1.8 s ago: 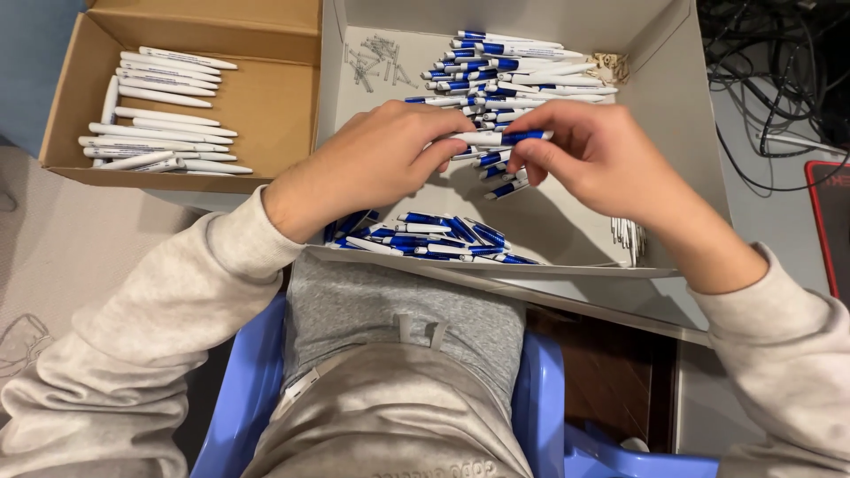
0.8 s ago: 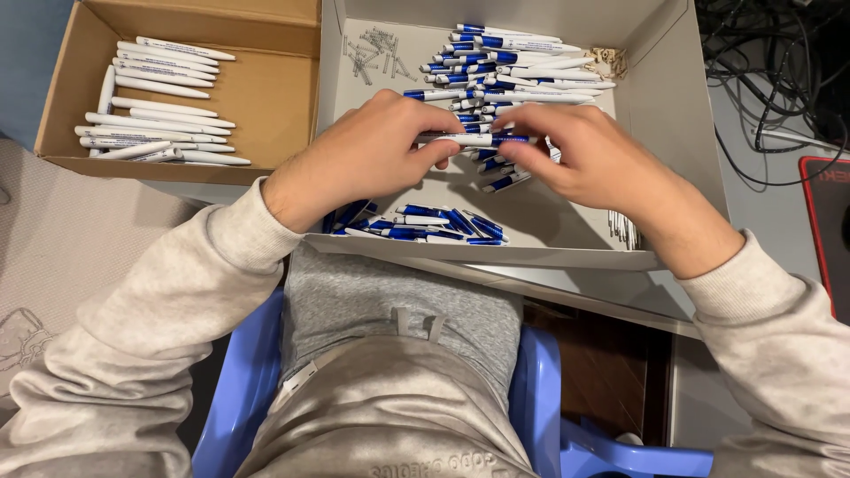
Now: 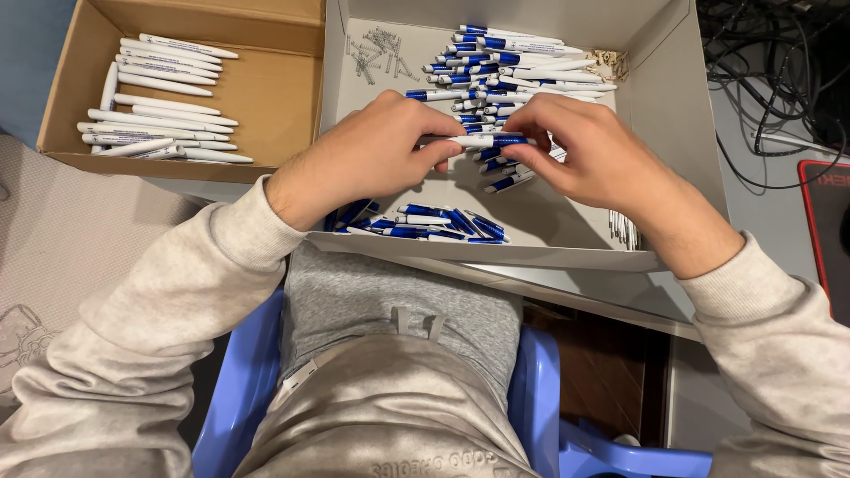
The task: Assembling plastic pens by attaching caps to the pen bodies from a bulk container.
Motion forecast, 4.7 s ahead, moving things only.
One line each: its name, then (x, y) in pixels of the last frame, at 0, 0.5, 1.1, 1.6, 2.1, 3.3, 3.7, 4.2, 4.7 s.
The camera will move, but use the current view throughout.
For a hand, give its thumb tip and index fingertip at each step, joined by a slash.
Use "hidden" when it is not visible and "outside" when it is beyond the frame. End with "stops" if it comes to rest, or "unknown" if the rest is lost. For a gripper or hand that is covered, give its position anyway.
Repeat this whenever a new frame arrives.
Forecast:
white pen with blue cap: (465, 141) (465, 142) (465, 142) (467, 144) (466, 143) (469, 148) (470, 148) (489, 139) (553, 106)
left hand: (456, 143)/(439, 174) (449, 149)/(456, 163) (450, 150)/(459, 164) (451, 150)/(452, 168) (454, 152)/(449, 175) (455, 152)/(444, 180) (460, 151)/(446, 183) (470, 163)/(458, 178) (425, 166)/(430, 177)
right hand: (507, 152)/(509, 133) (509, 148)/(505, 137) (510, 145)/(509, 134) (507, 141)/(503, 136) (510, 141)/(508, 135) (509, 150)/(503, 132) (503, 149)/(497, 137) (522, 128)/(525, 97) (593, 47)/(579, 13)

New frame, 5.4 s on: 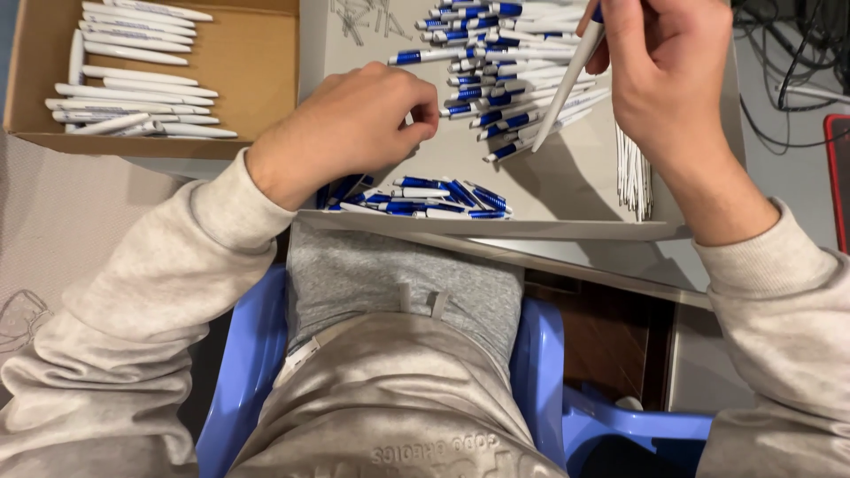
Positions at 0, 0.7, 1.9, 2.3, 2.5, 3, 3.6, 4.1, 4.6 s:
white pen with blue cap: (574, 69) (569, 38) hidden hidden hidden hidden hidden hidden hidden
blue pen cap with white clip: hidden hidden (436, 151) (444, 138) (448, 137) (459, 100) (430, 147) (403, 180) (403, 180)
thin white ink refill: hidden hidden hidden (613, 141) (641, 72) (600, 5) (529, 70) (560, 41) (559, 23)
left hand: (415, 124)/(424, 134) (402, 193)/(408, 176) (412, 144)/(421, 150) (430, 139)/(429, 133) (433, 140)/(431, 133) (434, 115)/(443, 111) (411, 141)/(422, 141) (404, 101)/(399, 98) outside/(341, 4)
right hand: outside/(597, 30) outside (603, 143)/(634, 162) (611, 143)/(631, 167) (632, 100)/(648, 128) (584, 30)/(593, 30) (536, 74)/(531, 73) (555, 40)/(550, 35) (562, 39)/(567, 32)

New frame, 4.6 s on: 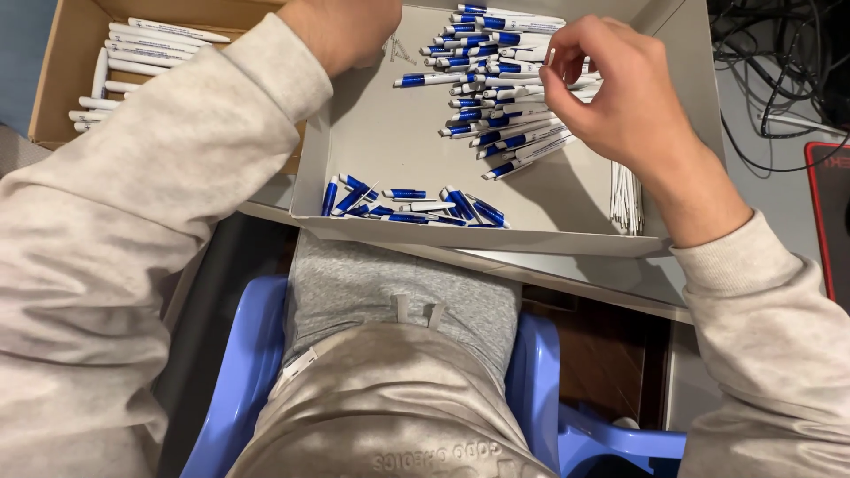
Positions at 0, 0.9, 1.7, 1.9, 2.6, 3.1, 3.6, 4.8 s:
thin white ink refill: (551, 58) (574, 63) (496, 140) (496, 141) (495, 142) (496, 141) (505, 149) (484, 140)
small metal spring: hidden hidden (442, 160) (444, 162) (447, 159) (449, 157) (471, 158) (466, 139)
right hand: (554, 72)/(558, 67) (569, 67)/(575, 67) (510, 141)/(498, 134) (505, 147)/(494, 138) (505, 144)/(493, 137) (505, 145)/(491, 136) (490, 160)/(486, 154) (498, 146)/(500, 154)

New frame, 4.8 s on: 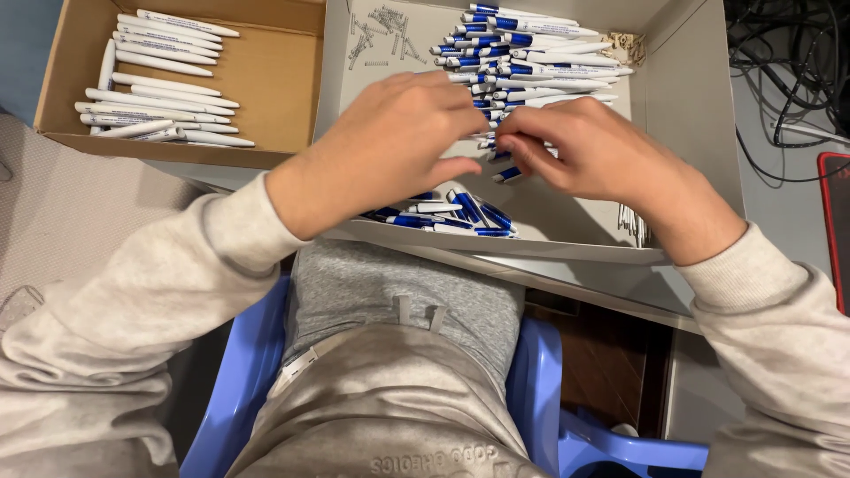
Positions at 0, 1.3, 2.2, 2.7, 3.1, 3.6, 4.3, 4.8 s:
thin white ink refill: (497, 138) (516, 134) (555, 76) (570, 72) (562, 81) (546, 98) (525, 85) hidden
white pen barrel: hidden (191, 96) (346, 73) (454, 56) (460, 65) (470, 113) (467, 118) (461, 128)
left hand: (476, 169)/(467, 134) (214, 98)/(228, 101) unknown
right hand: (511, 144)/(513, 153) (513, 135)/(516, 133) (561, 80)/(551, 78) (576, 77)/(567, 79) (563, 86)/(554, 87) (541, 103)/(534, 102) (552, 82)/(533, 44) (526, 104)/(510, 102)

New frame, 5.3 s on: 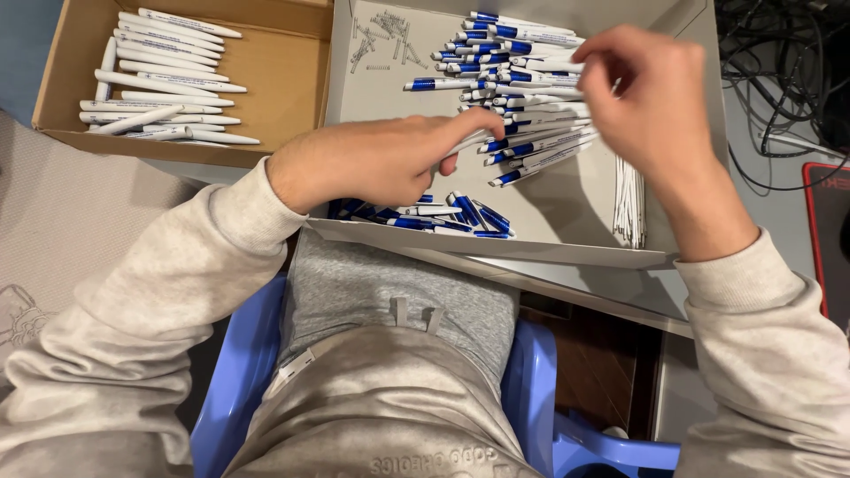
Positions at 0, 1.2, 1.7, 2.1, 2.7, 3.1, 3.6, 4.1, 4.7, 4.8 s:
left hand: (412, 162)/(492, 140) (445, 195)/(476, 190) (431, 198)/(470, 198) (468, 169)/(494, 150) (487, 107)/(481, 65) (490, 109)/(484, 67) (498, 114)/(487, 68) (502, 115)/(489, 73) (498, 124)/(490, 79) (496, 123)/(490, 80)
right hand: (601, 62)/(576, 64) (635, 59)/(626, 62) (638, 33)/(637, 33) (577, 37)/(584, 45) (518, 98)/(525, 87) (514, 106)/(518, 95) (505, 117)/(513, 103) (505, 118)/(513, 111) (501, 131)/(509, 122) (501, 134)/(505, 124)

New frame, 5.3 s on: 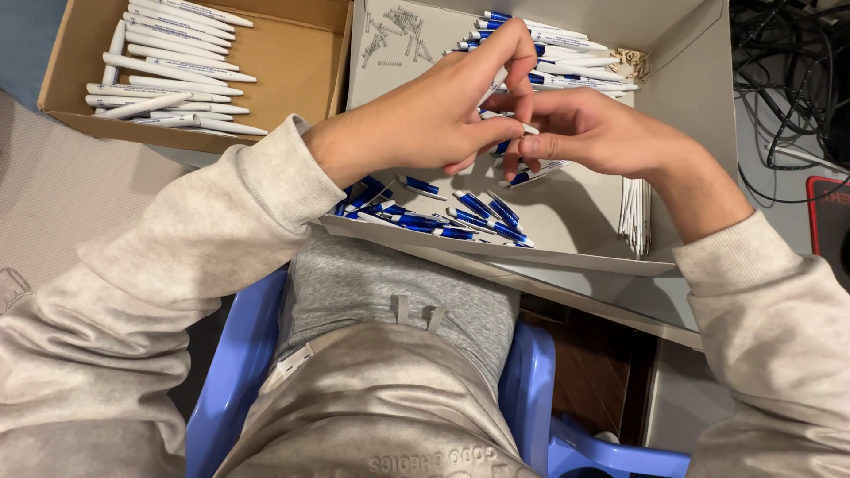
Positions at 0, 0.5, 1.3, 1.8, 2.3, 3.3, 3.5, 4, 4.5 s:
white pen barrel: (489, 92) (492, 88) (488, 70) (484, 70) (481, 79) (479, 80) (478, 81) (478, 85) (477, 90)
blue pen cap with white clip: (518, 126) (530, 122) (564, 50) (565, 59) (557, 73) (560, 75) (557, 78) (551, 84) (542, 89)
left hand: (524, 125)/(512, 86) (536, 117)/(514, 79) (511, 71)/(530, 48) (515, 70)/(523, 60) (513, 78)/(515, 69) (505, 84)/(511, 65) (504, 86)/(510, 66) (502, 92)/(513, 67) (494, 97)/(515, 80)
right hand: (517, 148)/(506, 154) (530, 143)/(541, 136) (550, 66)/(553, 55) (550, 68)/(538, 48) (540, 81)/(526, 57) (549, 81)/(528, 57) (545, 84)/(525, 60) (539, 92)/(521, 61) (534, 100)/(535, 80)

